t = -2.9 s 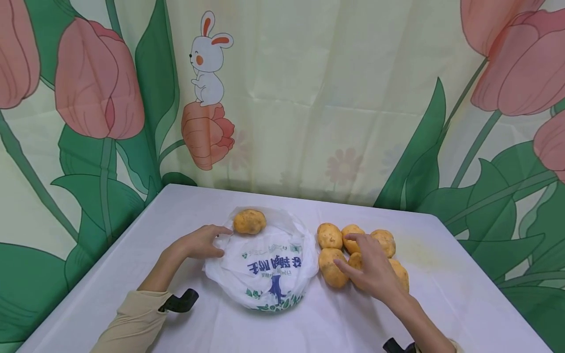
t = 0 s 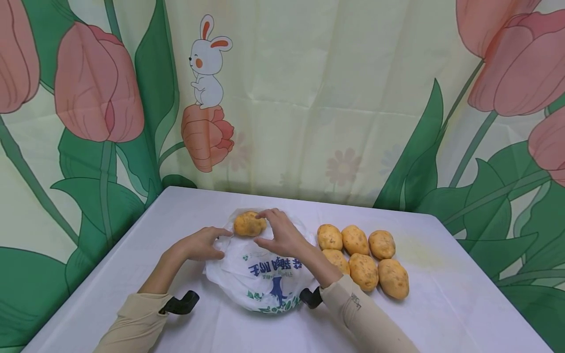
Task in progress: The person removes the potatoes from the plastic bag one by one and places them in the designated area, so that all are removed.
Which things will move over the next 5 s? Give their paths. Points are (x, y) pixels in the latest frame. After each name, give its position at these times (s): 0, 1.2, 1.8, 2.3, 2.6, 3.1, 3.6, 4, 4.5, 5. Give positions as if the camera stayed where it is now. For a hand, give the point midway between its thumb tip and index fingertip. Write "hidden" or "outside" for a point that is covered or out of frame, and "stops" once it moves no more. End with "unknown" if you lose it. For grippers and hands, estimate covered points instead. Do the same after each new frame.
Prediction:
yellow potato: (249, 224) (247, 223) (249, 224) (250, 223) (251, 220) (255, 216) (263, 221) (272, 227) (287, 229) (302, 234)
right hand: (258, 230) (251, 227) (254, 226) (255, 224) (256, 223) (261, 220) (272, 226) (282, 233) (298, 236) (312, 241)

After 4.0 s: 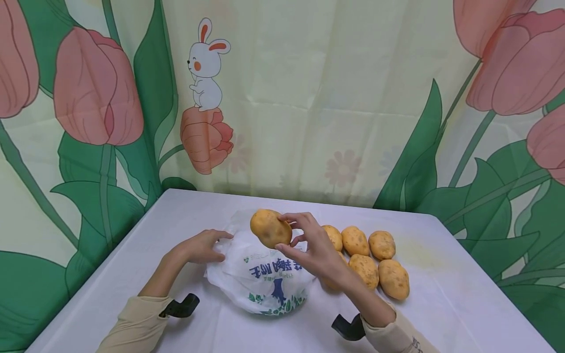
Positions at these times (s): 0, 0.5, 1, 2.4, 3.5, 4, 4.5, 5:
yellow potato: (270, 228) (286, 231) (300, 236) (353, 242) (394, 248) (411, 254) (422, 265) (422, 278)
right hand: (280, 234) (297, 237) (311, 243) (364, 250) (407, 253) (423, 260) (435, 267) (434, 277)

